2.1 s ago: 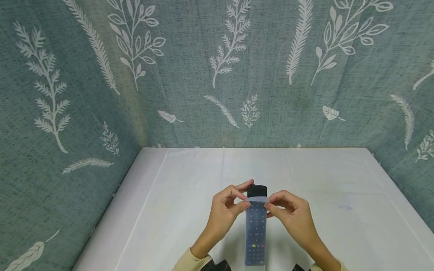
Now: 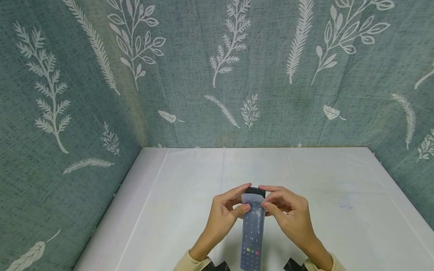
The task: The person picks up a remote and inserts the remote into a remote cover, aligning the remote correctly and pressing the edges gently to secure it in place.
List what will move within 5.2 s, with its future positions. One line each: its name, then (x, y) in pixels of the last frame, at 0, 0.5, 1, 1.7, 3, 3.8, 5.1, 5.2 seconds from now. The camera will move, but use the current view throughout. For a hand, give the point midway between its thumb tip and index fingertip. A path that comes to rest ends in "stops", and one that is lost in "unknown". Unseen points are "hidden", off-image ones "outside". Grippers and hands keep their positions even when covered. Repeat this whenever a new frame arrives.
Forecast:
black remote control: (253, 230) (255, 211) (253, 204) (251, 215) (250, 219) (246, 226) (259, 223) (260, 224)
translucent remote cover: (253, 235) (256, 217) (253, 210) (251, 222) (250, 227) (245, 233) (259, 232) (260, 233)
left hand: (245, 193) (242, 190) (247, 184) (238, 183) (242, 184) (251, 191) (247, 196) (247, 200)
right hand: (258, 202) (256, 193) (252, 191) (254, 196) (255, 199) (258, 204) (257, 187) (257, 187)

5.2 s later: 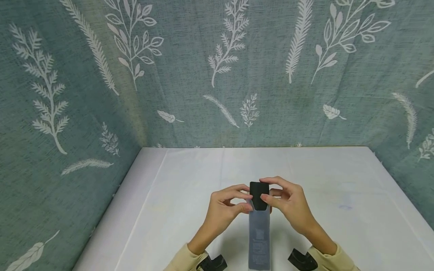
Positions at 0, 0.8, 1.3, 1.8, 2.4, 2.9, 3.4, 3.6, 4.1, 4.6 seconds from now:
black remote control: (259, 225) (257, 231) (254, 233) (260, 218) (252, 210) (247, 215) (246, 222) (246, 223) (250, 215) (250, 220)
translucent remote cover: (259, 234) (257, 238) (254, 240) (261, 228) (251, 220) (247, 223) (245, 229) (245, 230) (250, 224) (249, 228)
left hand: (246, 201) (241, 206) (240, 200) (243, 196) (241, 184) (237, 180) (237, 185) (237, 185) (237, 190) (239, 192)
right hand: (255, 188) (251, 191) (248, 193) (255, 180) (252, 179) (249, 184) (246, 191) (245, 191) (251, 184) (252, 193)

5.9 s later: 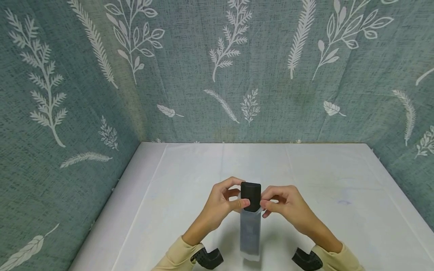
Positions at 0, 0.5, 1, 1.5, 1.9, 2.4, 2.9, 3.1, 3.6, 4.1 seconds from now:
black remote control: (251, 220) (251, 216) (252, 217) (250, 220) (251, 221) (255, 217) (251, 222) (250, 220) (254, 214) (249, 209)
translucent remote cover: (251, 227) (251, 223) (252, 225) (250, 229) (249, 228) (254, 227) (250, 230) (249, 229) (254, 220) (247, 214)
left hand: (245, 194) (245, 192) (246, 190) (245, 189) (247, 185) (244, 194) (245, 194) (246, 188) (248, 193) (250, 196)
right hand: (254, 203) (259, 190) (260, 196) (258, 205) (261, 202) (262, 192) (260, 198) (259, 198) (257, 202) (259, 189)

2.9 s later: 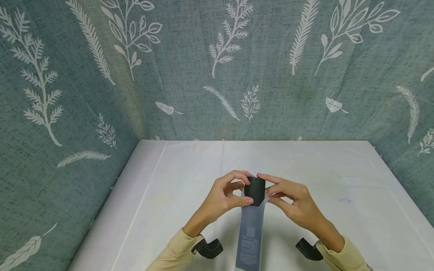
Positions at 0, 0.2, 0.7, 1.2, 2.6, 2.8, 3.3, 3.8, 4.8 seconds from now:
black remote control: (252, 223) (251, 221) (255, 215) (250, 209) (260, 214) (261, 212) (260, 215) (262, 211) (257, 211)
translucent remote cover: (251, 231) (250, 229) (255, 221) (248, 214) (260, 219) (261, 217) (260, 219) (262, 215) (257, 214)
right hand: (261, 198) (260, 198) (258, 201) (260, 188) (258, 188) (261, 188) (258, 192) (258, 192) (251, 192)

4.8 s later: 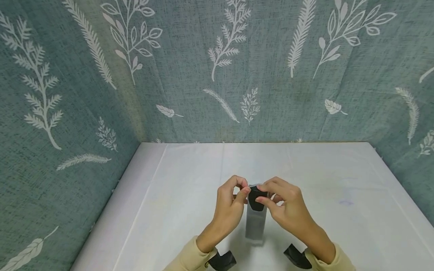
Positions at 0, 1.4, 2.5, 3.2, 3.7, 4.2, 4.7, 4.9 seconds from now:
black remote control: (256, 213) (253, 204) (256, 202) (253, 191) (252, 187) (245, 175) stops
translucent remote cover: (256, 216) (252, 207) (255, 205) (253, 189) (252, 186) (244, 173) stops
right hand: (250, 194) (250, 192) (254, 182) (252, 193) (256, 197) (253, 207) (253, 212) (253, 212)

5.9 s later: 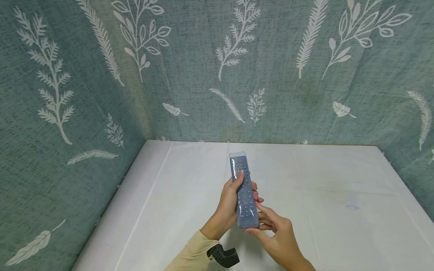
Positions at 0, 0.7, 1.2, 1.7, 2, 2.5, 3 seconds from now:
black remote control: (243, 191) (246, 183) (246, 183) (251, 189) (259, 195) stops
translucent remote cover: (243, 190) (246, 182) (246, 182) (251, 187) (259, 194) stops
left hand: (242, 170) (245, 167) (245, 167) (248, 172) (252, 180) (250, 183) (249, 189)
right hand: (245, 215) (245, 209) (245, 210) (254, 207) (258, 202) (261, 202) (261, 200)

